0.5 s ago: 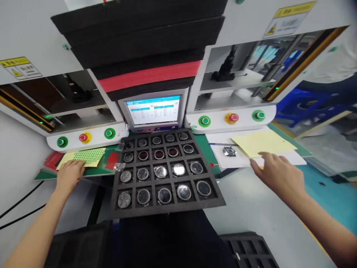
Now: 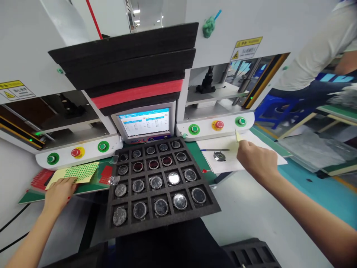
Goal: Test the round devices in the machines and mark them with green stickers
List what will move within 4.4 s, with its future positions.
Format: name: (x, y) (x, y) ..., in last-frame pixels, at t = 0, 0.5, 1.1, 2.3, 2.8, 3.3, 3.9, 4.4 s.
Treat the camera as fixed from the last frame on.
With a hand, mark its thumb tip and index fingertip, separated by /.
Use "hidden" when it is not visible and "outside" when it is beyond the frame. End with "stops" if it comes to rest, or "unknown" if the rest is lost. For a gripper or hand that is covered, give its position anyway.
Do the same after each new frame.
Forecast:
sheet of green dot stickers: (75, 175) (78, 177) (81, 180) outside (131, 255) (142, 247) (141, 256) (132, 243)
blank yellow backing sheet: (238, 138) (57, 179) (55, 180) (70, 184) stops
right hand: (237, 145)/(238, 152) (80, 179)/(78, 178) (75, 178)/(74, 173) (97, 171)/(100, 172) (151, 246)/(144, 234) (174, 237)/(169, 229) (171, 247)/(166, 252) (158, 237)/(154, 243)

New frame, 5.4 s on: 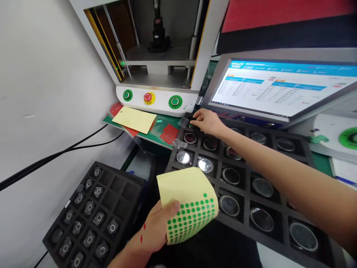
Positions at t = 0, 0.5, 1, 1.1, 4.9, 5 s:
sheet of green dot stickers: (189, 204) (193, 228) (192, 226) (189, 221) (188, 224) (191, 225)
green dot sticker: hidden (222, 223) hidden hidden (210, 128) (210, 128)
left hand: (181, 200)/(190, 191) (182, 223)/(198, 209) (188, 227)/(205, 209) (184, 223)/(202, 206) unknown
right hand: (194, 122)/(195, 121) (229, 226)/(216, 221) (230, 229)/(223, 231) (227, 226)/(220, 229) (226, 222)/(220, 223) (229, 227)/(222, 230)

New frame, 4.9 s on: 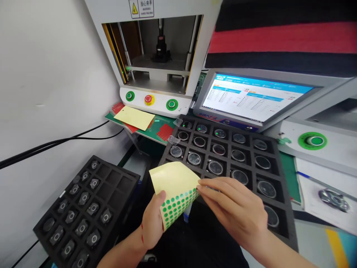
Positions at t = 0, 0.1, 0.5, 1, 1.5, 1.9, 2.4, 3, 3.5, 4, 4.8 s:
sheet of green dot stickers: (175, 192) (178, 193) (186, 195) (185, 190) (183, 194) (187, 197) (182, 191) (181, 192) (189, 206) (194, 216) (207, 231)
green dot sticker: hidden hidden (249, 136) (237, 136) stops
green dot sticker: hidden hidden hidden hidden hidden hidden (275, 141) (258, 140) (260, 144) stops
right hand: (204, 189)/(199, 189) (205, 192)/(200, 193) (247, 130)/(249, 139) (238, 136)/(243, 136) (209, 200)/(203, 197) (212, 201)/(209, 201) (273, 138)/(273, 149) (256, 135)/(261, 141) (213, 208)/(207, 204) (220, 221)/(205, 214) (240, 220)/(232, 219)

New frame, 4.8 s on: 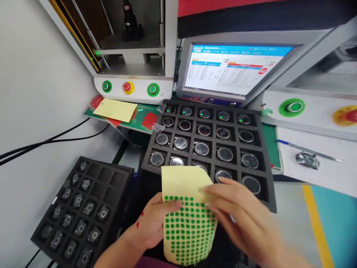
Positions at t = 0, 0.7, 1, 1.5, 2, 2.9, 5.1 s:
sheet of green dot stickers: (189, 214) (183, 199) (185, 201) (191, 222) (180, 196) (169, 177) (179, 188)
left hand: (186, 200)/(192, 194) (177, 186)/(184, 183) (176, 188)/(184, 180) (185, 197)/(197, 186) (192, 207)/(201, 190) (168, 182)/(171, 172) (181, 189)/(185, 184)
right hand: (218, 198)/(211, 199) (245, 137)/(246, 141) (242, 132)/(249, 135) (201, 203)/(194, 197) (202, 200)/(197, 203) (221, 131)/(224, 135) unknown

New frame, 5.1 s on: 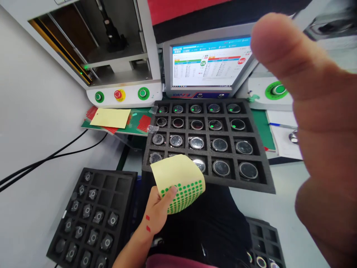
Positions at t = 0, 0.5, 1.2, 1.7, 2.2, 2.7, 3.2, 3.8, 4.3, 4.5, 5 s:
sheet of green dot stickers: (178, 184) (180, 185) (174, 189) (172, 181) (175, 185) (174, 176) (172, 175) (167, 185) (169, 184) (171, 194) (169, 215)
green dot sticker: hidden hidden hidden hidden hidden (198, 113) (193, 126) (191, 131) stops
left hand: (179, 185)/(184, 180) (181, 184)/(182, 181) (176, 179)/(192, 177) (175, 178)/(189, 181) (174, 176)/(188, 183) (166, 174)/(172, 181) (160, 173)/(166, 181) (167, 176)/(178, 197) (167, 176)/(172, 200) (166, 176)/(157, 200) (170, 182)/(152, 201)

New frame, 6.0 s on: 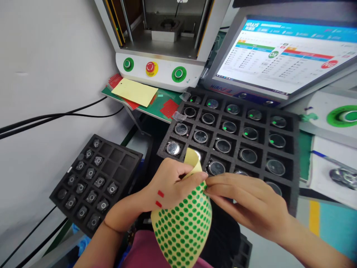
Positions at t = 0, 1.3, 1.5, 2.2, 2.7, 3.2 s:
sheet of green dot stickers: (183, 217) (178, 186) (177, 184) (186, 177) (187, 188) (187, 176)
green dot sticker: hidden (210, 119) (206, 118) (200, 118) stops
green dot sticker: hidden hidden hidden hidden (186, 176) (212, 107)
left hand: (210, 175)/(181, 188) (184, 160)/(170, 168) (181, 158)/(170, 167) (182, 159)/(169, 180) (182, 168)/(172, 192) (176, 152)/(165, 174)
right hand: (213, 193)/(207, 194) (207, 117)/(212, 121) (204, 118)/(206, 121) (189, 170)/(184, 167) (194, 178)/(188, 180) (211, 111)/(211, 115)

